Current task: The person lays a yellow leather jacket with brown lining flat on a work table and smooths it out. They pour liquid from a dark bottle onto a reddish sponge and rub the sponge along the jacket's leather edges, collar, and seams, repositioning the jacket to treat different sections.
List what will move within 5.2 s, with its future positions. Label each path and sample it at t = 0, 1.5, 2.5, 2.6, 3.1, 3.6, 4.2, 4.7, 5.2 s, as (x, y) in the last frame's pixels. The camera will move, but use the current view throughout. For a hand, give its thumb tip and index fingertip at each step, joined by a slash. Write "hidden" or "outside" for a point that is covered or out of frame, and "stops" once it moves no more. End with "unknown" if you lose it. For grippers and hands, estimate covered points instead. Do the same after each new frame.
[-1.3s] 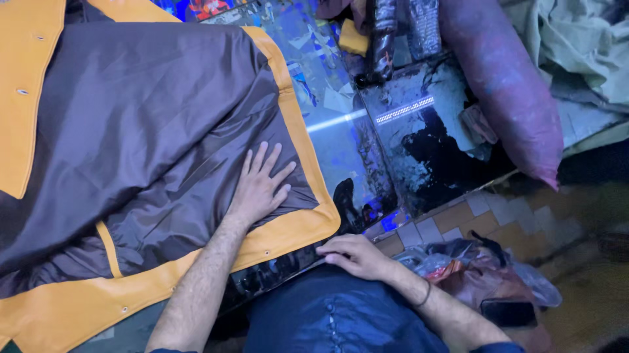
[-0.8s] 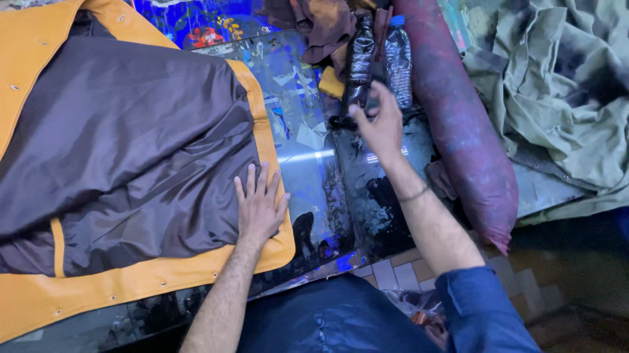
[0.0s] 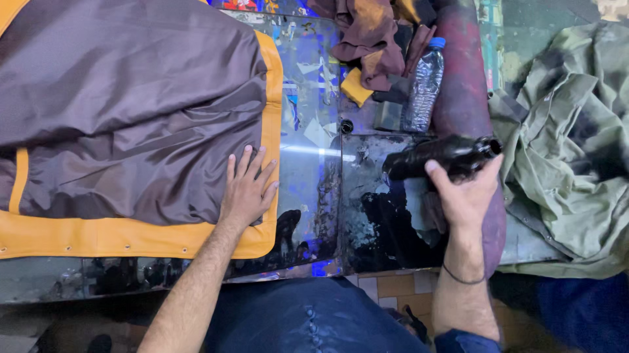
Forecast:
dark plastic bottle: (444, 158) (337, 258) (312, 265) (309, 263) (344, 291) (358, 293) (333, 274) (315, 272) (314, 269)
reddish sponge: (432, 211) (432, 211) (420, 223) (405, 233) (369, 234) (371, 245) (392, 231) (375, 220) (376, 212)
left hand: (275, 185)/(274, 163) (335, 270)/(325, 237) (318, 281)/(305, 243) (318, 279)/(302, 241) (329, 303)/(346, 267) (333, 307)/(358, 272) (332, 292)/(329, 252) (318, 285)/(310, 252) (322, 281)/(313, 249)
right hand: (431, 164)/(472, 143) (404, 240)/(434, 222) (425, 230)/(433, 219) (422, 241)/(419, 224) (379, 250)/(385, 226) (366, 269)/(381, 233) (410, 226)/(398, 213) (377, 233)/(380, 207) (379, 222)/(386, 201)

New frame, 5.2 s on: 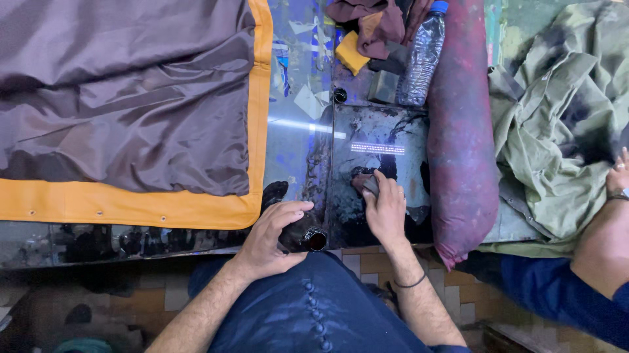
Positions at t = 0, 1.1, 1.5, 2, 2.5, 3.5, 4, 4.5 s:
dark plastic bottle: (302, 233) (302, 201) (305, 200) (308, 199) (309, 200) (301, 200) (300, 189) (347, 146)
reddish sponge: (366, 183) (368, 190) (371, 189) (374, 188) (373, 184) (348, 201) (357, 223) (397, 212)
left hand: (307, 248)/(300, 214) (318, 218)/(303, 179) (315, 217)/(303, 179) (317, 215)/(306, 177) (317, 215)/(307, 179) (314, 215)/(297, 180) (315, 207)/(301, 169) (344, 166)/(370, 123)
right hand: (368, 193)/(377, 172) (367, 204)/(367, 186) (367, 202)/(369, 190) (375, 194)/(392, 174) (382, 194)/(384, 184) (368, 199)/(355, 191) (369, 227)/(360, 216) (395, 212)/(403, 202)

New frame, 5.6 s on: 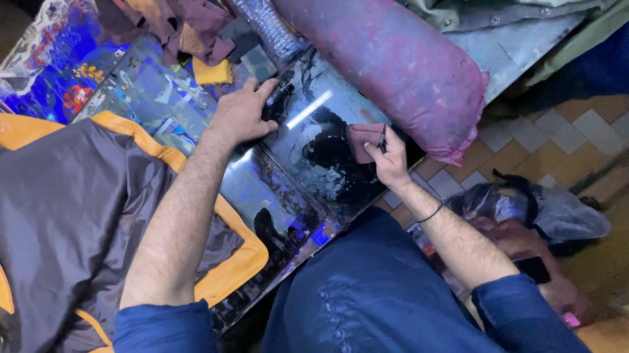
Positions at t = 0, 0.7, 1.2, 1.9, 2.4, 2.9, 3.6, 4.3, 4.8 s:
dark plastic bottle: (263, 110) (239, 111) (230, 130) (246, 127) (234, 117) (239, 112) (264, 114) (254, 111) (248, 111)
left hand: (273, 128)/(273, 81) (259, 125)/(220, 74) (245, 129)/(208, 96) (265, 130)/(221, 90) (257, 116)/(207, 92) (264, 112)/(214, 80) (283, 126)/(254, 75) (286, 123)/(283, 70) (277, 122)/(276, 76)

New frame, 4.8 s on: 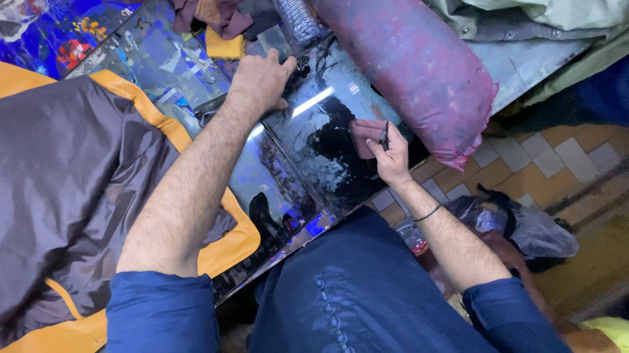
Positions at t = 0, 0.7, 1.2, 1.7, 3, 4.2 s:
reddish sponge: (369, 137) (367, 137) (367, 137) (366, 137) (366, 137) (361, 118)
right hand: (368, 138)/(364, 125) (368, 139)/(363, 127) (367, 139)/(362, 129) (367, 139)/(362, 128) (367, 140)/(359, 129) (363, 115)/(363, 102)

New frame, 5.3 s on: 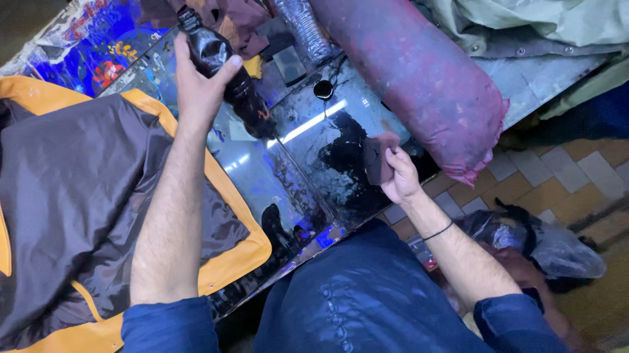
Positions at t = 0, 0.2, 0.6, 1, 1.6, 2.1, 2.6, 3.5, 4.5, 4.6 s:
dark plastic bottle: (226, 73) (234, 50) (251, 43) (266, 58) stops
reddish sponge: (379, 159) (382, 160) (380, 161) (371, 147) (340, 94) (353, 105) (352, 121) (372, 134) (374, 121) (354, 139)
left hand: (241, 61)/(193, 24) (244, 23)/outside (261, 4)/outside (252, 65)/(219, 46) (249, 184)/(236, 174) (247, 181)/(236, 173) (247, 180)/(236, 172) (243, 181)/(232, 165) (246, 185)/(240, 170) (247, 187)/(244, 173)
right hand: (388, 148)/(375, 140) (391, 151)/(378, 144) (388, 155)/(378, 145) (374, 141)/(371, 130) (342, 99)/(341, 86) (356, 116)/(356, 102) (368, 128)/(366, 118) (366, 140)/(360, 136) (376, 128)/(380, 119) (361, 141)/(363, 135)

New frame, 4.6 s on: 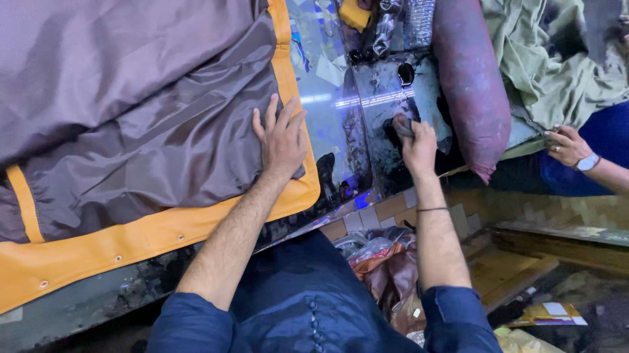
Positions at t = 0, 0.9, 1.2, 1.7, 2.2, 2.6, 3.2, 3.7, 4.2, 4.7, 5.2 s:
reddish sponge: (403, 127) (410, 139) (410, 137) (426, 137) (376, 183) (378, 179) (438, 118) (411, 122) (428, 115) (398, 102) (292, 75)
left hand: (299, 132)/(304, 116) (312, 143)/(317, 129) (310, 141)/(316, 127) (309, 144)/(315, 130) (374, 195)/(366, 176) (376, 191)/(372, 181) (326, 168)/(316, 144) (317, 164)/(300, 143) (271, 74)/(265, 45) (265, 81)/(262, 62) (268, 99)/(257, 66)
right hand: (409, 130)/(413, 126) (408, 143)/(409, 132) (411, 134)/(418, 129) (426, 131)/(431, 124) (388, 195)/(390, 175) (397, 184)/(382, 176) (433, 128)/(441, 113) (408, 126)/(413, 120) (426, 120)/(428, 114) (390, 104)/(390, 89) (301, 72)/(290, 61)

